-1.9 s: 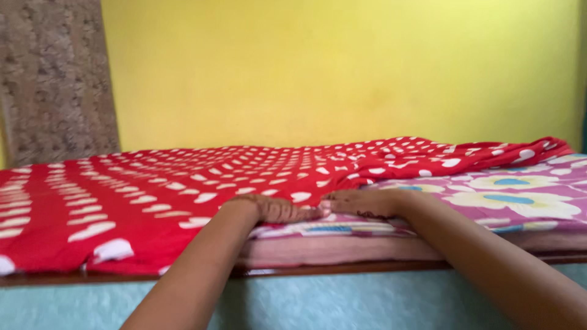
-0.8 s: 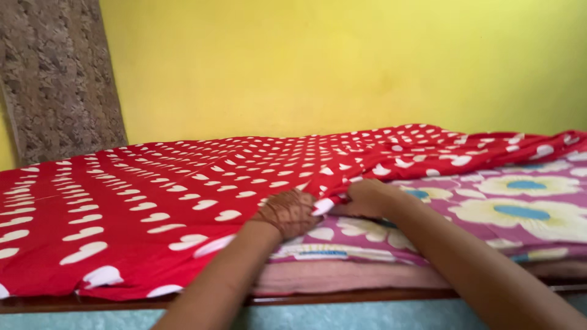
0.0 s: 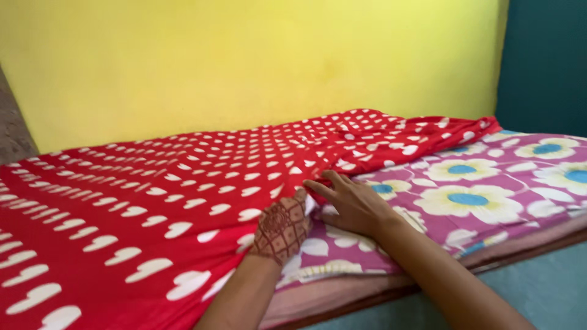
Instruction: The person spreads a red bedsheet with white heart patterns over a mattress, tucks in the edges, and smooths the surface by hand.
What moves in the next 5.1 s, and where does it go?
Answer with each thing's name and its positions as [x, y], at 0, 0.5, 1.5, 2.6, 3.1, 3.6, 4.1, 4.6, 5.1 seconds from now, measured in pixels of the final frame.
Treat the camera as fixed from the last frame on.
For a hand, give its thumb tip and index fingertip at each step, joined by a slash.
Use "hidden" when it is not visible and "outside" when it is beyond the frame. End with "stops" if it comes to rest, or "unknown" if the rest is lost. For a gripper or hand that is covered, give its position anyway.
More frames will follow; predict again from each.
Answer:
red bedsheet with white hearts: [220, 188] [235, 163] [274, 192] [285, 225] [273, 221] [281, 220] [275, 215] [282, 213] [280, 204]
left hand: [306, 218]/[299, 196] [288, 212]/[286, 197] [328, 249]/[325, 236] [340, 312]/[336, 302] outside/[343, 314] [354, 314]/[347, 282] [319, 283]/[325, 280] [328, 296]/[326, 282] [334, 287]/[351, 264]
right hand: [319, 218]/[308, 180] [318, 201]/[308, 196] [509, 212]/[481, 203] [499, 302]/[476, 273] [495, 315]/[474, 290] [477, 288]/[449, 273] [460, 270]/[451, 257] [462, 279]/[452, 262] [457, 260]/[435, 259]

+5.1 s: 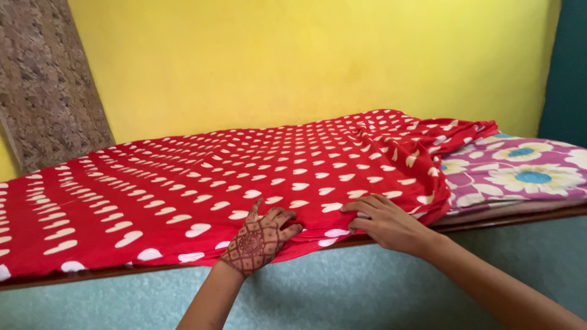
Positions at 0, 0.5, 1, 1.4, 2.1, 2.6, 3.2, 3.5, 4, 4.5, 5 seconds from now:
red bedsheet with white hearts: [252, 182] [254, 176] [254, 177] [254, 175] [242, 181] [243, 178] [244, 177] [245, 175] [249, 188] [249, 184] [326, 165]
left hand: [283, 237]/[298, 225] [277, 229]/[294, 216] [278, 228]/[285, 223] [278, 230]/[284, 225] [177, 263]/[172, 259] [185, 259]/[199, 207] [197, 257]/[213, 203] [205, 249]/[214, 204] [192, 273]/[217, 251] [264, 213]/[264, 195] [366, 201]/[376, 195]
right hand: [368, 227]/[352, 225] [355, 214]/[339, 213] [349, 231]/[354, 232] [341, 214]/[321, 224] [343, 232]/[318, 228] [339, 217]/[316, 220] [333, 209]/[315, 214] [332, 213]/[312, 216] [342, 249]/[343, 251] [390, 218]/[395, 227] [454, 160]/[436, 144]

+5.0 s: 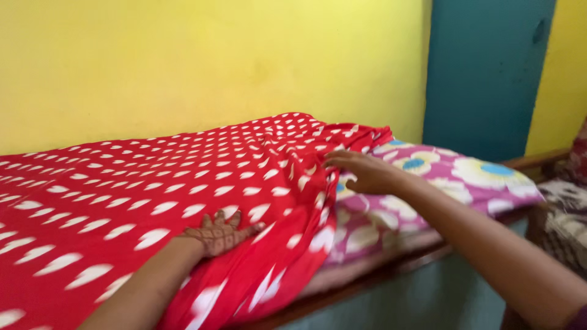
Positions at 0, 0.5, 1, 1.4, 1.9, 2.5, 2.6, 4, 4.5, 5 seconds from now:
red bedsheet with white hearts: [183, 202] [237, 156] [235, 164] [238, 152] [251, 157] [288, 184] [305, 187] [367, 192] [402, 204] [365, 207]
left hand: [246, 243]/[263, 229] [308, 188]/[294, 175] [299, 190]/[294, 176] [316, 178]/[296, 172] [347, 189]/[312, 175] [339, 197]/[337, 187] [349, 202]/[342, 199] [454, 217]/[445, 213] [475, 212]/[467, 204] [422, 253]/[414, 251]
right hand: [345, 183]/[324, 163] [355, 199]/[328, 178] [328, 168]/[311, 156] [337, 158]/[322, 150] [331, 177]/[321, 165] [415, 141]/[412, 139] [442, 146]/[441, 146] [557, 180]/[556, 177] [548, 239]/[506, 191] [518, 216]/[499, 218]

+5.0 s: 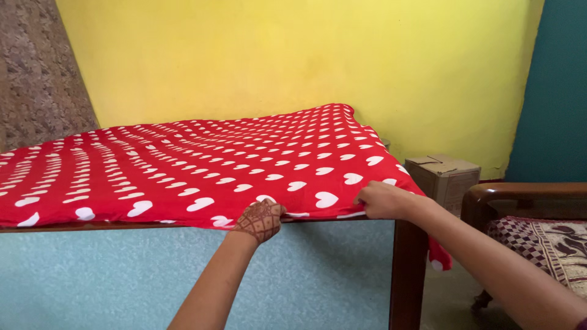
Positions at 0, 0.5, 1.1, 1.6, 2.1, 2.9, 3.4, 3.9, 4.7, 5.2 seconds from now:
red bedsheet with white hearts: [216, 165] [221, 165] [243, 168] [237, 161] [239, 158] [234, 161] [221, 165] [209, 168] [226, 152] [227, 151]
left hand: [277, 214]/[280, 214] [277, 216]/[278, 212] [282, 214]/[274, 186] [275, 196]/[267, 172] [272, 203]/[284, 190] [268, 194]/[278, 188] [268, 204]/[269, 205] [252, 194]/[251, 191] [233, 165]/[230, 163] [237, 168]/[233, 167]
right hand: [370, 204]/[360, 204] [362, 208]/[355, 205] [353, 205]/[357, 182] [345, 180]/[347, 163] [362, 185]/[343, 189] [350, 174]/[344, 173] [359, 205]/[353, 210] [326, 202]/[322, 202] [263, 161]/[264, 155] [260, 162]/[262, 160]

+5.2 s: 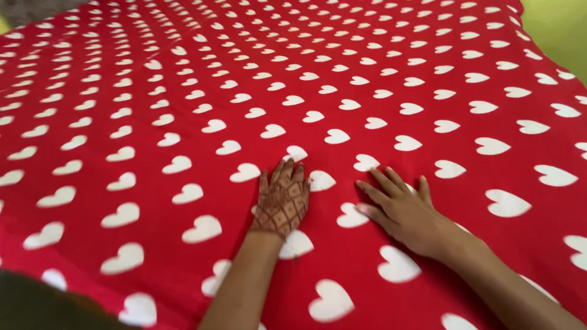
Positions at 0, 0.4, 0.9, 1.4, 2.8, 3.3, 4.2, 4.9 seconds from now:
red bedsheet with white hearts: [293, 147] [287, 144] [289, 163] [292, 146] [331, 71] [435, 52] [534, 28] outside
left hand: [308, 183]/[300, 167] [309, 176]/[300, 157] [313, 224]/[305, 191] outside/[284, 247] [362, 328]/[352, 252] outside/[581, 292] outside outside
right hand: [361, 210]/[359, 182] [351, 206]/[350, 172] [347, 212]/[364, 184] outside/[318, 261] outside outside outside outside

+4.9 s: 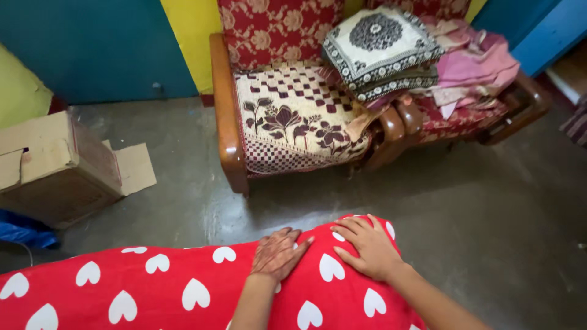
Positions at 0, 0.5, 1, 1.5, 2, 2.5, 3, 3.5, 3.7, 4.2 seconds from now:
red bedsheet with white hearts: [220, 289] [213, 302] [209, 300] [208, 307] [208, 311] [194, 327] outside outside outside outside
left hand: [311, 241]/[299, 230] [268, 243]/[292, 235] [284, 250]/[275, 240] [287, 245]/[278, 232] [294, 251]/[278, 248] [282, 244]/[276, 224] [257, 262]/[242, 246] [243, 258]/[226, 236] [225, 261]/[208, 236] [155, 261]/[129, 228]
right hand: [337, 250]/[334, 226] [340, 224]/[359, 241] [359, 250]/[361, 257] [358, 232]/[359, 249] [368, 217]/[381, 220] [301, 254]/[307, 232] [310, 258]/[311, 242] [309, 257]/[313, 234] [310, 278]/[306, 250] [285, 265]/[277, 236]

